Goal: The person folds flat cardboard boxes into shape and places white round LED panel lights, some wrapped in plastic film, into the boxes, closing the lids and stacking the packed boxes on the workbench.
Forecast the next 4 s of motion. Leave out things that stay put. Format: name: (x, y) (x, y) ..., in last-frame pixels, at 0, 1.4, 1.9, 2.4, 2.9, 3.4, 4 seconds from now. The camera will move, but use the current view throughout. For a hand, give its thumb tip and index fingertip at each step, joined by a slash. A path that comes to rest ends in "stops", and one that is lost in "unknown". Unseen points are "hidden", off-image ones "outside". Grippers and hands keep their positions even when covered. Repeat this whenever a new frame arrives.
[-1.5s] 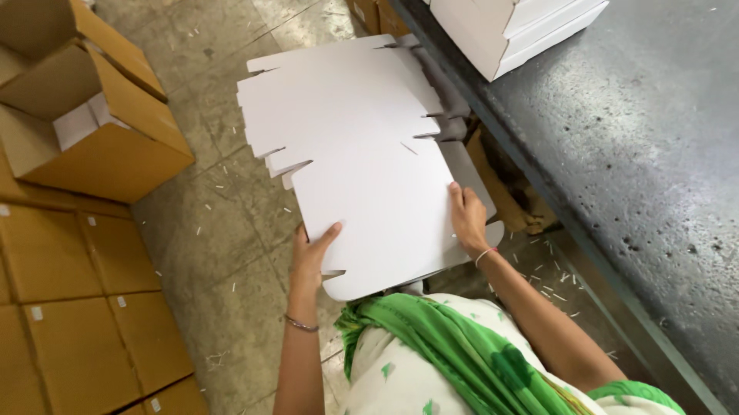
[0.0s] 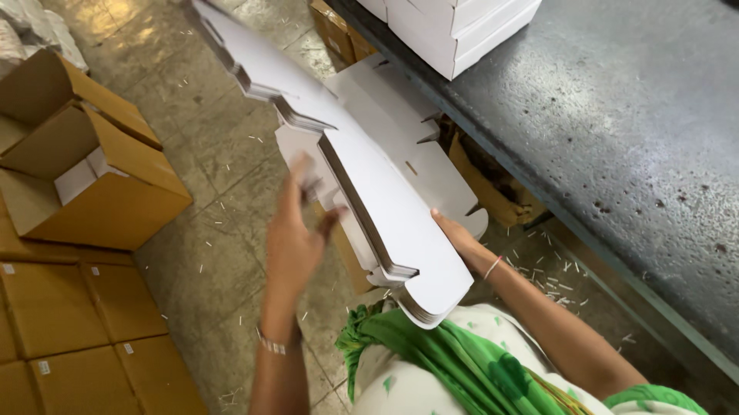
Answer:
stack of flat cardboard box blanks: (352, 179) (580, 121) outside outside outside outside outside
left hand: (339, 206)/(299, 160) (526, 14)/outside (661, 165)/(663, 169) (645, 243)/(642, 248) (631, 241)/(627, 242) (487, 233)/(478, 225) (618, 289)/(602, 256)
right hand: (433, 211)/(422, 229) (496, 303)/(500, 275) outside outside outside outside outside

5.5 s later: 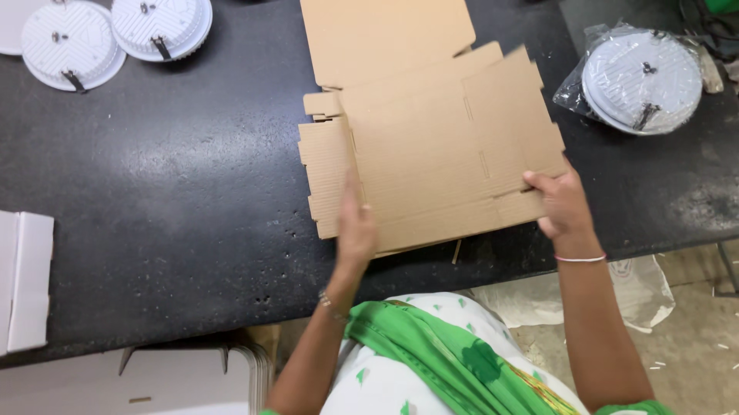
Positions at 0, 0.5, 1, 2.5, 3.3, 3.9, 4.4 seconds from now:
left hand: (371, 204)/(352, 176) (438, 204)/(416, 164) (349, 92)/(336, 102) (295, 140)/(303, 128) (406, 223)/(398, 198) (313, 81)/(328, 80) (319, 95)/(352, 108)
right hand: (524, 176)/(529, 154) (436, 188)/(438, 163) (473, 68)/(463, 77) (543, 93)/(508, 106) (462, 255)/(456, 229) (469, 201)/(459, 195) (470, 203)/(457, 201)

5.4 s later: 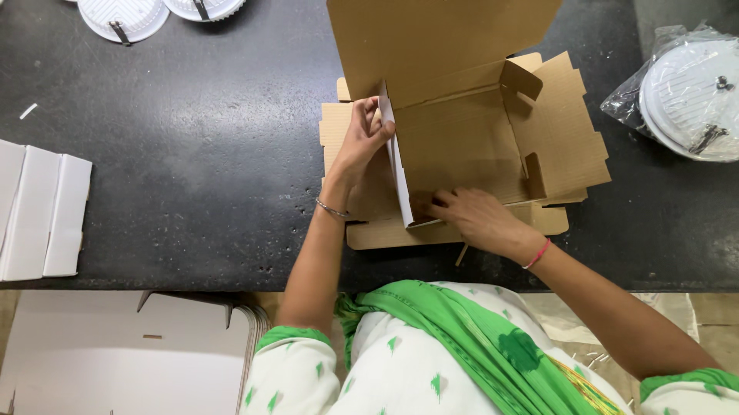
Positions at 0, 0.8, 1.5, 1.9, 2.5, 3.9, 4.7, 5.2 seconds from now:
white and brown folding cardboard box: (456, 144) (464, 145) (484, 113) (483, 118) (476, 135) (417, 125) (413, 119) (407, 121)
left hand: (397, 119)/(383, 97) (407, 125)/(379, 95) (462, 194)/(448, 162) (457, 178)/(444, 165) (409, 177)/(400, 166) (427, 211)/(421, 191) (440, 185)/(423, 177) (470, 179)/(450, 156)
right hand: (461, 220)/(431, 209) (456, 231)/(448, 203) (494, 191)/(486, 167) (473, 187)/(487, 177) (417, 199)/(435, 189) (501, 174)/(482, 165) (461, 187)/(464, 157) (480, 157)/(486, 131)

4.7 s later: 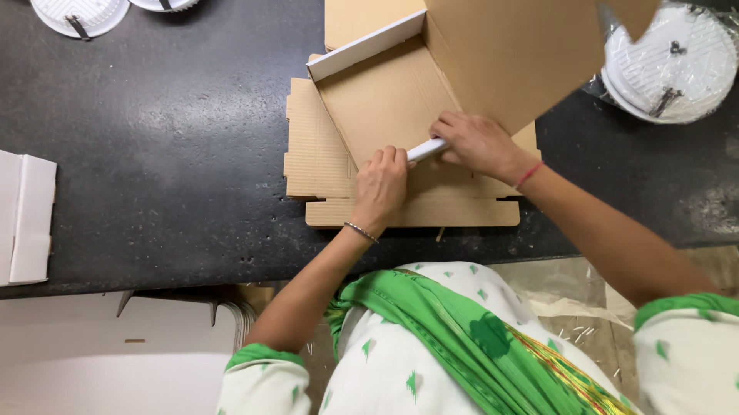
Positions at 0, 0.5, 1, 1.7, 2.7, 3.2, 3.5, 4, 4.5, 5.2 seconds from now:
white and brown folding cardboard box: (387, 104) (386, 106) (394, 109) (426, 125) (424, 106) (427, 108) (427, 124) (426, 119) (428, 9) outside
round white LED panel light in plastic film: (670, 63) (670, 63) (669, 59) (518, 72) (420, 124) (420, 124) hidden hidden hidden hidden
left hand: (417, 165)/(400, 159) (446, 157)/(425, 136) (428, 172)/(442, 164) (384, 142)/(385, 124) outside (349, 96)/(354, 61) (367, 168)/(372, 144) (379, 198)/(373, 143) (356, 6)/outside outside
right hand: (437, 166)/(439, 136) (454, 136)/(458, 110) (625, 124)/(650, 87) (588, 109)/(583, 60) outside (523, 70)/(513, 45) (508, 157)/(492, 122) (492, 186)/(488, 130) outside outside

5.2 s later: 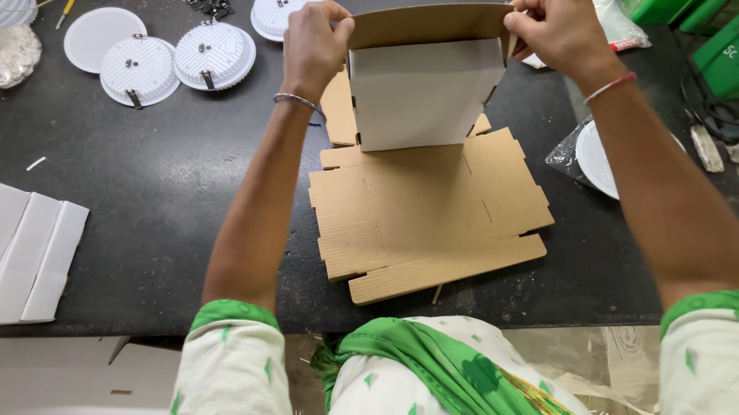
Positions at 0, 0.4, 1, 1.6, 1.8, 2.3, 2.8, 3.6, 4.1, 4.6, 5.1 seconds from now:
white and brown folding cardboard box: (421, 86) (423, 85) (420, 80) (424, 93) (423, 95) (422, 97) (414, 187) (317, 278) (247, 293) (152, 267) (118, 261)
left hand: (348, 20)/(349, 25) (354, 24)/(349, 23) (359, 61)/(354, 40) (366, 107)/(351, 66) (366, 103)/(353, 63) (355, 124)/(352, 59) (336, 315)/(357, 275) (263, 304)/(267, 298) (229, 325)/(234, 316) (134, 351)/(142, 348) (221, 256)/(174, 235)
right hand: (511, 18)/(513, 24) (512, 27)/(508, 16) (512, 51)/(508, 36) (500, 88)/(517, 77) (473, 110)/(490, 100) (523, 201)/(511, 195) (467, 174)/(452, 179) (372, 277)/(365, 239) (303, 281)/(298, 250) (240, 255)/(249, 246) (293, 312)/(288, 313)

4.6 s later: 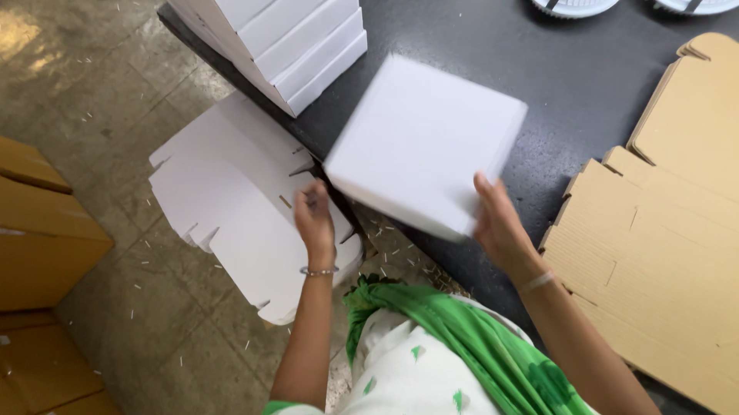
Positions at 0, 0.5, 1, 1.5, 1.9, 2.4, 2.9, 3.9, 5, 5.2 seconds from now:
stack of flat cardboard box blanks: (664, 225) (664, 225) (664, 225) (656, 252) (669, 270) (681, 278) (709, 271) (602, 218) stops
white and brown folding cardboard box: (427, 144) (383, 114) (373, 104) stops
white and brown folding cardboard box: hidden hidden hidden (651, 280) (666, 284) (678, 289) (685, 290) (688, 295) (671, 276) (672, 282)
left hand: (326, 187)/(327, 187) (428, 165)/(417, 121) (413, 150)/(398, 116) (534, 237)/(532, 205) (546, 225)/(550, 198) (550, 228)/(541, 196) (560, 243)/(545, 207) (647, 335)/(663, 287) (668, 210)/(691, 183) (666, 222)/(683, 199)
right hand: (479, 187)/(470, 180) (473, 267)/(456, 261) (578, 329)/(561, 320) (657, 392)/(664, 396) (682, 404)/(680, 400) outside outside (643, 323)/(710, 320) outside outside

